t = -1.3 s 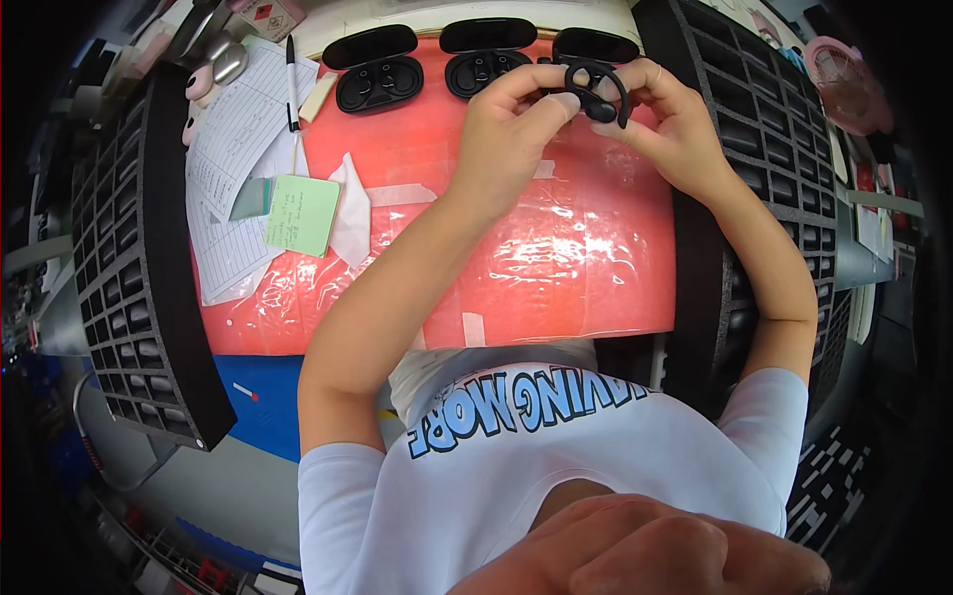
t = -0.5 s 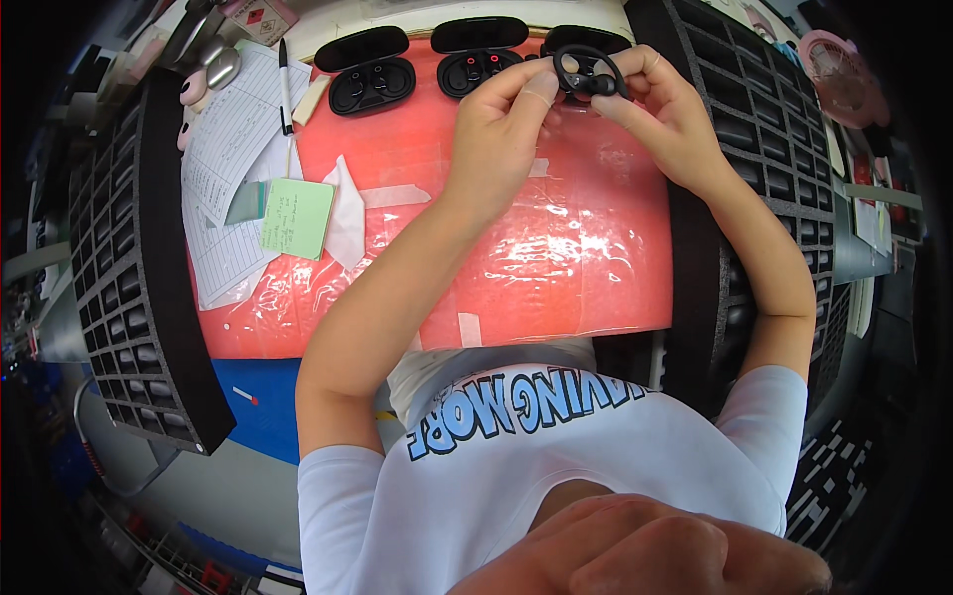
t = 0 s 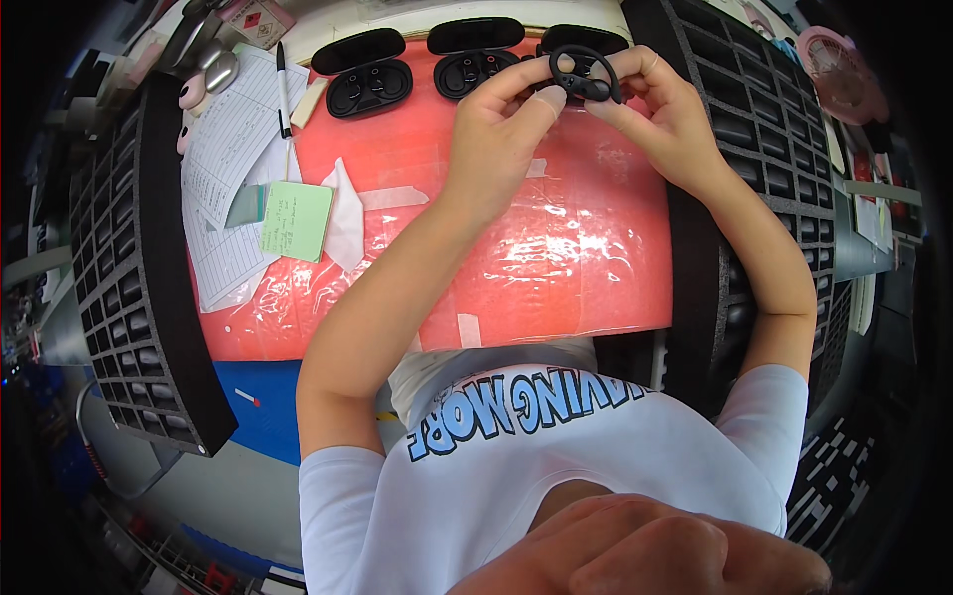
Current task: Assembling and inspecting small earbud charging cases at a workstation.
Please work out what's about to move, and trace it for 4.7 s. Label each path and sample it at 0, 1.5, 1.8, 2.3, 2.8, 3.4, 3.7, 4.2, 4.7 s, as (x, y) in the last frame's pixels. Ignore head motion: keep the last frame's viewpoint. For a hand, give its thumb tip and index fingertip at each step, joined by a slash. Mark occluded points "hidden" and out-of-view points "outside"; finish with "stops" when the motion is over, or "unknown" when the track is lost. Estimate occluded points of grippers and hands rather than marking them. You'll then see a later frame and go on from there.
black ear-hook earbud: (584, 82) (208, 88) (218, 79) (218, 84) (234, 98) (251, 106) (236, 103) (245, 104) (252, 111)
white cleaning cloth: (344, 217) (237, 91) (220, 95) (193, 102) (168, 110) (197, 94) (211, 68) (181, 98) (236, 83)
left hand: (560, 95)/(570, 68) (192, 102)/(206, 74) (203, 92)/(218, 71) (199, 95)/(219, 66) (205, 99)/(240, 75) (221, 103)/(260, 86) (205, 107)/(252, 81) (213, 104)/(257, 91) (225, 109)/(261, 96)
right hand: (599, 107)/(597, 80) (274, 54)/(282, 42) outside outside (210, 82)/(203, 71) (233, 87)/(230, 78) (247, 37)/(246, 33) (228, 61)/(229, 57) (251, 82)/(258, 76)

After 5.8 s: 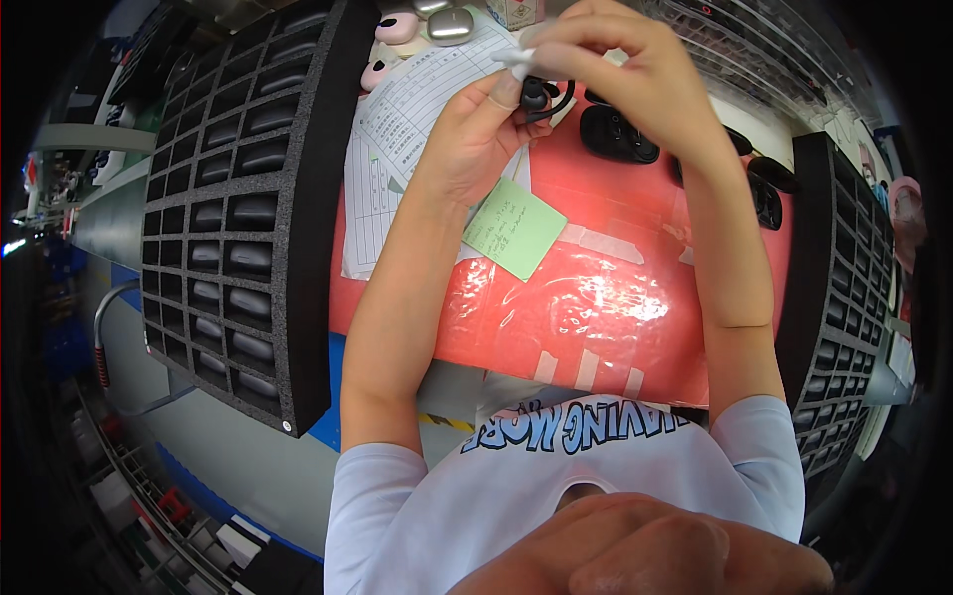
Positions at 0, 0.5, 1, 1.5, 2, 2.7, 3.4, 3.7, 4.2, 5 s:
black ear-hook earbud: (538, 95) (540, 100) (542, 98) (543, 91) (536, 87) (553, 80) (572, 106) (571, 105) (551, 79) (620, 155)
white cleaning cloth: (518, 59) (540, 66) (541, 63) (579, 41) (578, 117) (572, 165) stops
left hand: (506, 73)/(545, 86) (510, 77)/(543, 91) (510, 74)/(545, 87) (517, 72)/(561, 77) (511, 69)/(555, 70) (546, 97)/(555, 70) (564, 127)/(571, 96) (563, 126)/(567, 94) (551, 117)/(555, 91) (621, 171)/(626, 137)
right hand: (559, 41)/(554, 37) (551, 64)/(550, 60) (563, 56)/(559, 56) (588, 27)/(578, 36) (599, 109)/(597, 108) (582, 40)/(579, 48) (564, 47)/(564, 45) (563, 51)/(559, 48) (553, 32)/(545, 24) (782, 216)/(795, 216)

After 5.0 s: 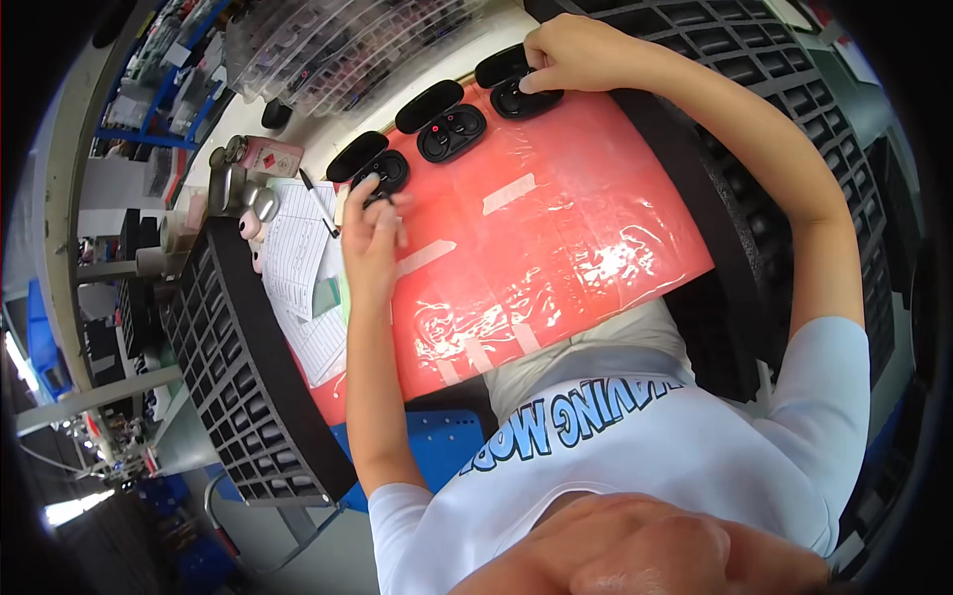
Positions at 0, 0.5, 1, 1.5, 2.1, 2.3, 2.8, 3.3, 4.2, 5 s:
black ear-hook earbud: (381, 198) (510, 97) stops
black earbud charging case: hidden hidden hidden hidden (461, 152) (442, 155) (460, 155) (477, 196) stops
left hand: (388, 208)/(377, 182) (500, 115)/(504, 75) (504, 161)/(509, 136) (427, 171)/(429, 159) (451, 195)/(424, 132) (451, 187)/(421, 136) (414, 168)/(385, 130) (404, 164)/(380, 139) (401, 169)/(376, 144) (413, 176)/(401, 137)
right hand: (527, 89)/(549, 70) (547, 35)/(565, 26) (625, 40)/(634, 24) (684, 64)/(653, 33) (455, 119)/(419, 109) (450, 141)/(417, 117) (458, 88)/(446, 95) outside outside (492, 130)/(461, 127)

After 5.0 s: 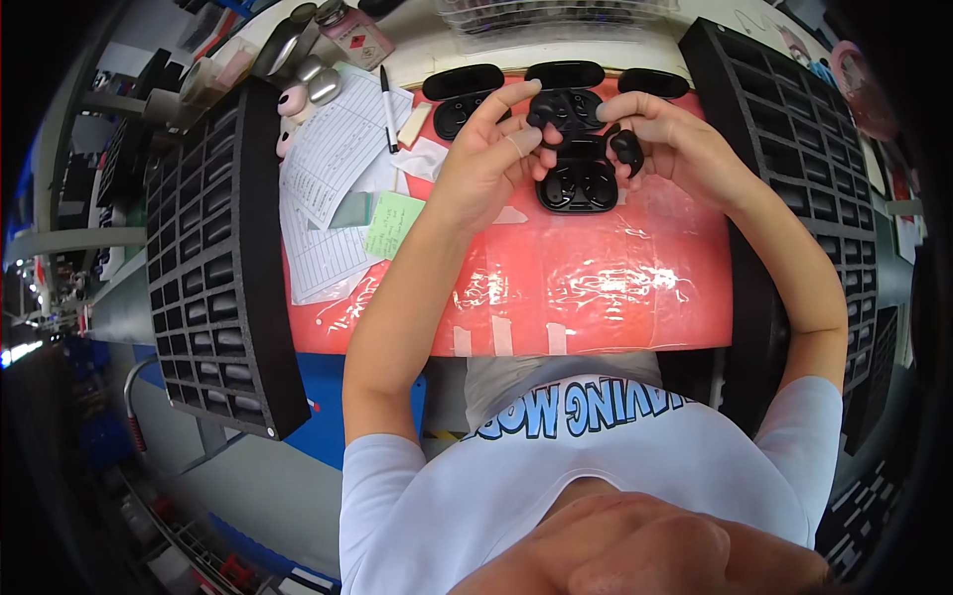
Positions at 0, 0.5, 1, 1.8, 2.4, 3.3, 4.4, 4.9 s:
black earbud charging case: (460, 109) (460, 109) (460, 109) (460, 109) (460, 109) (460, 109) (479, 109) (443, 86)
black earbud charging case: (567, 104) (567, 104) (567, 104) (567, 104) (567, 104) (567, 104) (562, 112) (569, 145)
black earbud charging case: (654, 85) (654, 85) (654, 85) (654, 85) (654, 85) (654, 85) hidden (665, 122)
black earbud charging case: (576, 184) (576, 184) (576, 184) (576, 184) (581, 184) (572, 180) (584, 246) (584, 246)
black ear-hook earbud: (545, 116) (534, 106) (540, 107) (538, 112) (569, 192) (570, 251) stops
black ear-hook earbud: (625, 149) (626, 133) (627, 132) (627, 129) (601, 179) (592, 176) (604, 252) (604, 252)
left hand: (536, 134)/(538, 90) (538, 133)/(534, 84) (537, 137)/(531, 84) (542, 145)/(531, 84) (558, 223)/(585, 174) (546, 148)/(527, 128) (467, 91)/(436, 70) (470, 94)/(443, 70)
right hand: (636, 139)/(604, 116) (640, 142)/(611, 105) (640, 140)/(608, 102) (637, 134)/(616, 103) (605, 201)/(598, 161) (600, 190)/(592, 152) (591, 115)/(589, 65) (576, 163)/(584, 116)

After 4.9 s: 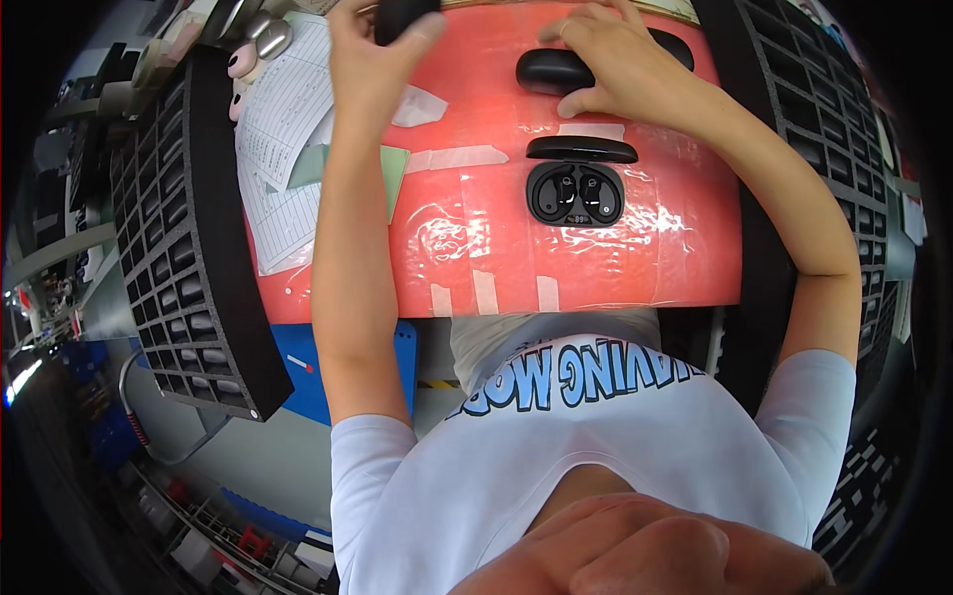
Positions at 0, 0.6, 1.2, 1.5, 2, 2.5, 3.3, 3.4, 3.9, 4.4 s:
black earbud charging case: (405, 18) (302, 36) (113, 223) hidden hidden hidden hidden hidden hidden hidden
black earbud charging case: (555, 71) (658, 75) outside (478, 10) (138, 124) hidden hidden hidden hidden hidden
black earbud charging case: (670, 51) (644, 48) outside outside (114, 120) hidden hidden hidden hidden hidden
left hand: (435, 21)/outside (325, 20)/(345, 12) (138, 189)/(111, 191) (172, 146)/(160, 134) (125, 182)/(127, 170) (118, 189)/(122, 183) (128, 181)/(126, 174) (125, 185)/(120, 176) (493, 144)/(478, 81) (566, 230)/(573, 162)
right hand: (565, 92)/(573, 41) (681, 99)/(669, 59) outside (526, 44)/outside (136, 154)/(128, 116) (141, 166)/(137, 122) (817, 222)/(822, 173) (854, 259)/(860, 220) (823, 196)/(823, 174) (818, 189)/(812, 154)

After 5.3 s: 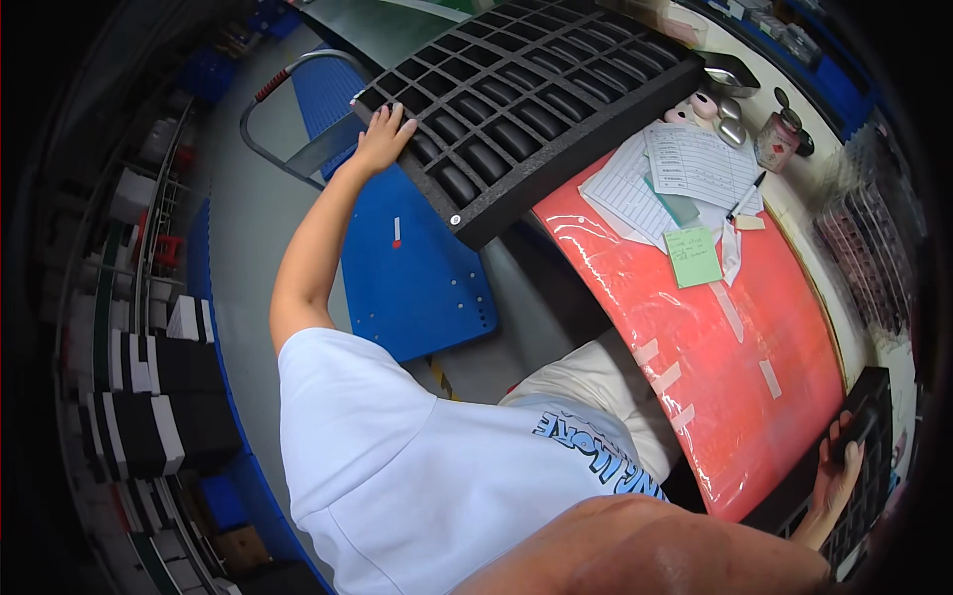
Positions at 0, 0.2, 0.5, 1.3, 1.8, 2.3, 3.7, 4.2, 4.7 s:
black earbud charging case: (852, 434) (853, 420) (823, 312) (791, 352) (798, 345) stops
left hand: (414, 125)/(397, 105) (498, 109)/(471, 83) (797, 307)/(813, 258) (782, 356)/(798, 322) (802, 323)/(813, 299) (813, 291)/(819, 265) (797, 308)/(810, 304) (797, 307)/(809, 303) (783, 326)/(805, 311)
right hand: (855, 446)/(860, 405) (860, 435)/(856, 410) (820, 331)/(832, 304) unknown

